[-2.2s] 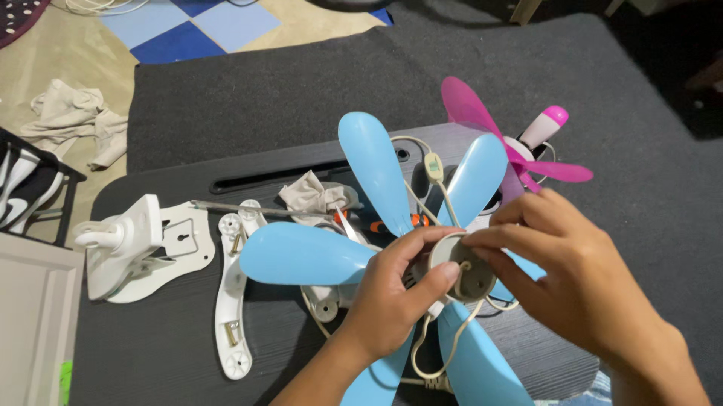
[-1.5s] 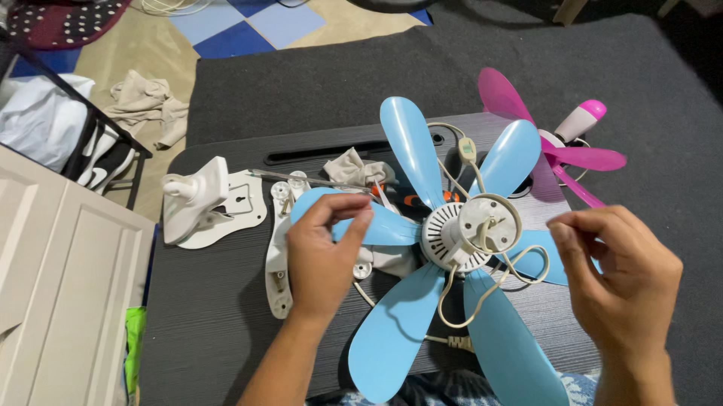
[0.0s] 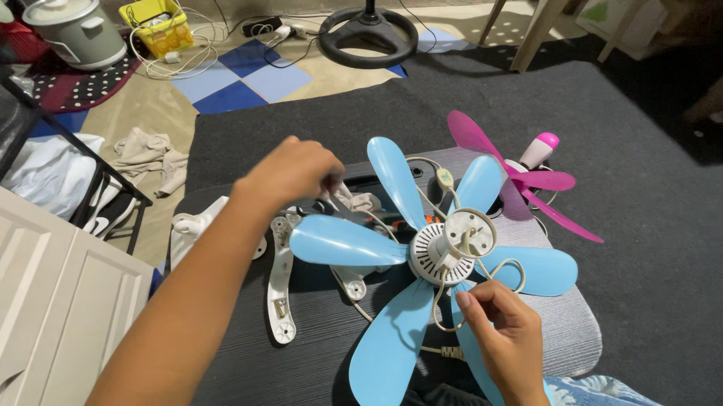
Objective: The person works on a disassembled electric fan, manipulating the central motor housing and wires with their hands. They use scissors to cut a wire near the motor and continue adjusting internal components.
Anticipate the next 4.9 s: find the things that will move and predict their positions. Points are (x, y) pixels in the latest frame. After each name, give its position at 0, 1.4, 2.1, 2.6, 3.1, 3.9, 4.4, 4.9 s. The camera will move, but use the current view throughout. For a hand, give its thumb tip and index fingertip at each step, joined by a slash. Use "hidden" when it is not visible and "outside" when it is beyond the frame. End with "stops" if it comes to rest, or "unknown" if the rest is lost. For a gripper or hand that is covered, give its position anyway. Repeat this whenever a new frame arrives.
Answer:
black-handled scissors: (331, 203) (559, 180) (531, 183) (525, 187) (496, 172) (488, 187) (472, 169) (475, 173)
left hand: (323, 193)/(330, 188) (476, 191)/(481, 170) (448, 231)/(457, 207) (457, 226)/(464, 205) (486, 215)/(475, 205) (466, 213)/(473, 204) stops
right hand: (461, 298)/(464, 308) (538, 191)/(529, 186) (511, 197)/(508, 185) (505, 198)/(502, 195) (485, 180)/(502, 191) (578, 191)/(561, 134) (534, 227)/(512, 147) (510, 227)/(536, 114)

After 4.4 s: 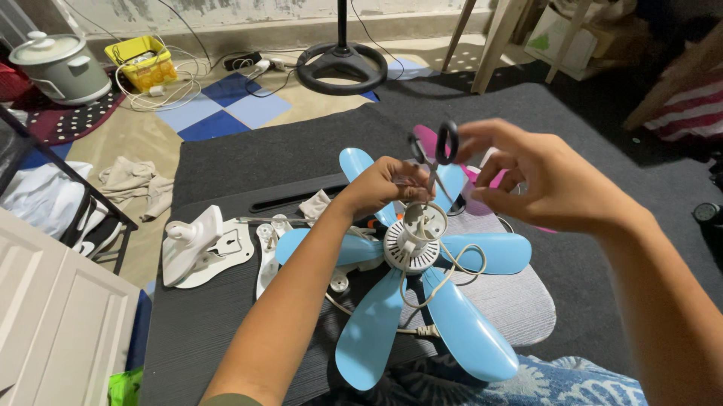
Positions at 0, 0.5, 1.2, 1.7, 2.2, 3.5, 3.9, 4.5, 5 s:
black-handled scissors: (434, 169) (437, 173) (453, 172) (448, 165) (419, 162) (441, 179) (448, 188) (440, 187) (427, 188)
left hand: (427, 200)/(433, 192) (426, 202)/(433, 194) (404, 143)/(409, 134) (466, 234)/(426, 190) (387, 199)/(407, 176) (421, 197)/(433, 170) (459, 177)/(450, 163) (449, 169)/(456, 164) (449, 165)/(462, 166)
right hand: (473, 200)/(451, 140) (457, 203)/(458, 110) (437, 173)/(446, 163) (436, 156)/(455, 108) (450, 152)/(469, 116) (467, 188)/(466, 127) (436, 180)/(493, 150) (478, 171)/(411, 154) (471, 160)/(459, 156)

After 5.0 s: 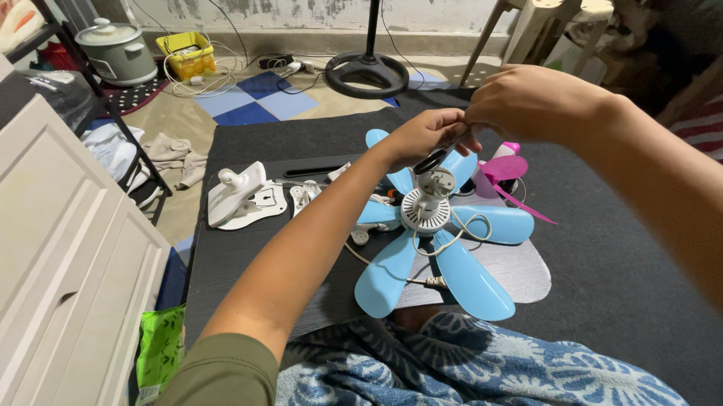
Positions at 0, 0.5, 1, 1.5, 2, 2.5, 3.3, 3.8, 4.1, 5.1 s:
black-handled scissors: (450, 147) (458, 147) (456, 142) (463, 139) (479, 136) (471, 136) (463, 136) (463, 136) (466, 131) (530, 174)
left hand: (471, 125)/(480, 131) (447, 210)/(453, 185) (431, 195)/(438, 171) (434, 205)/(440, 178) (442, 207)/(441, 172) (429, 210)/(433, 165) (420, 208)/(428, 175) (419, 207)/(428, 175) (423, 198)/(433, 176) (435, 179)/(447, 172)
right hand: (489, 122)/(479, 120) (497, 127)/(494, 125) (498, 120)/(515, 125) (493, 118)/(508, 125) (514, 124)/(513, 123) (501, 119)/(515, 124) (497, 118)/(512, 125) (498, 120)/(511, 126) (501, 117)/(517, 126) (552, 185)/(547, 183)

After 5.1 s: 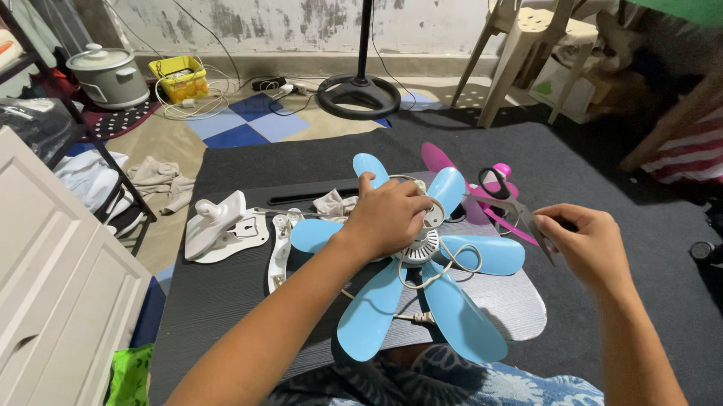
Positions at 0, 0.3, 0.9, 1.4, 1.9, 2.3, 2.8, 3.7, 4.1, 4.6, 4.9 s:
black-handled scissors: (516, 209) (511, 216) (513, 211) (513, 208) (479, 205) (444, 199) (437, 198) (438, 196) (431, 184) (424, 177) (426, 172)
left hand: (418, 216)/(430, 209) (420, 214)/(434, 206) (423, 210)/(427, 208) (417, 214)/(429, 200) (404, 217)/(415, 184) (411, 226)/(416, 195) (408, 224)/(417, 196) (411, 224)/(412, 196) (414, 224)/(417, 194) (413, 198)/(404, 181) (439, 209)/(422, 184)
right hand: (538, 220)/(534, 217) (529, 226)/(524, 225) (531, 223)/(528, 222) (532, 219)/(528, 216) (516, 217)/(511, 206) (474, 203)/(471, 198) (469, 197)/(466, 192) (452, 198)/(451, 182) (434, 211)/(429, 190) (414, 171)/(434, 184) (414, 165)/(428, 144)

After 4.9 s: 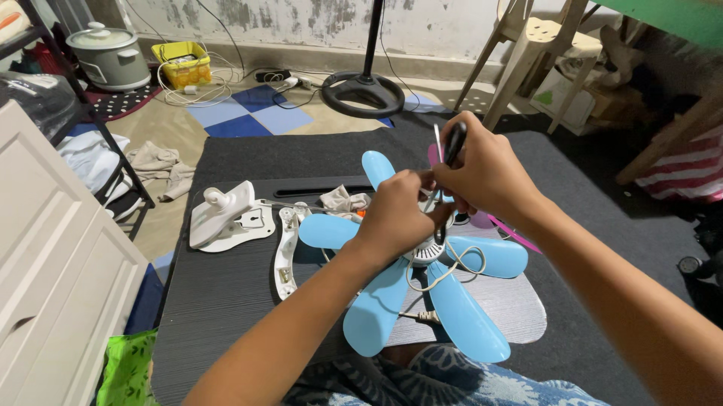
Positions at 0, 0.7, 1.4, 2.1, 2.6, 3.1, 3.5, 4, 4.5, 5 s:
black-handled scissors: (444, 175) (447, 181) (439, 177) (444, 156) (447, 166) (446, 188) (445, 200) (440, 160) (436, 176) (445, 199)
left hand: (455, 212)/(438, 187) (420, 194)/(434, 192) (453, 200)/(448, 172) (448, 176)/(444, 169) (423, 176)/(455, 164) (447, 186)/(455, 172) (460, 207)/(441, 184) (434, 180)/(435, 179) (414, 187)/(437, 181) (441, 203)/(445, 185)
right hand: (434, 168)/(448, 148) (491, 168)/(456, 155) (437, 177)/(450, 165) (437, 162)/(457, 125) (479, 161)/(433, 150) (448, 191)/(451, 180) (437, 155)/(449, 150) (439, 177)/(440, 131) (475, 206)/(426, 161) (431, 166)/(441, 172)

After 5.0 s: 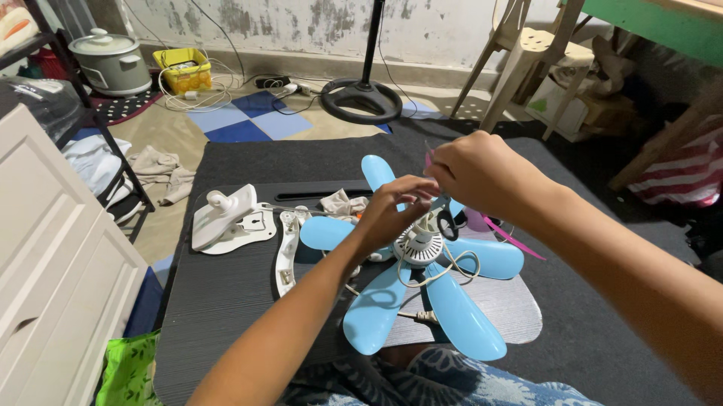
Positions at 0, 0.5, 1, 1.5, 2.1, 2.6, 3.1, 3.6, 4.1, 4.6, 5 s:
black-handled scissors: (443, 201) (446, 182) (433, 192) (432, 191) (427, 178) (442, 197) (426, 203) (427, 197) (435, 193) (436, 198) (431, 193)
left hand: (439, 205)/(443, 187) (445, 192)/(442, 192) (435, 194)/(439, 201) (437, 200)/(444, 182) (431, 197)/(428, 192) (438, 202)/(449, 201) (424, 198)/(443, 194) (436, 222)/(418, 204) (427, 208)/(429, 199) (437, 215)/(430, 194) (446, 200)/(423, 197)
right hand: (429, 169)/(438, 175) (433, 159)/(491, 159) (458, 188)/(430, 175) (454, 192)/(444, 185) (440, 188)/(419, 152) (454, 198)/(403, 139) (442, 189)/(440, 188) (447, 202)/(457, 188) (433, 229)/(440, 187) (426, 187)/(429, 174) (423, 181)/(431, 168)

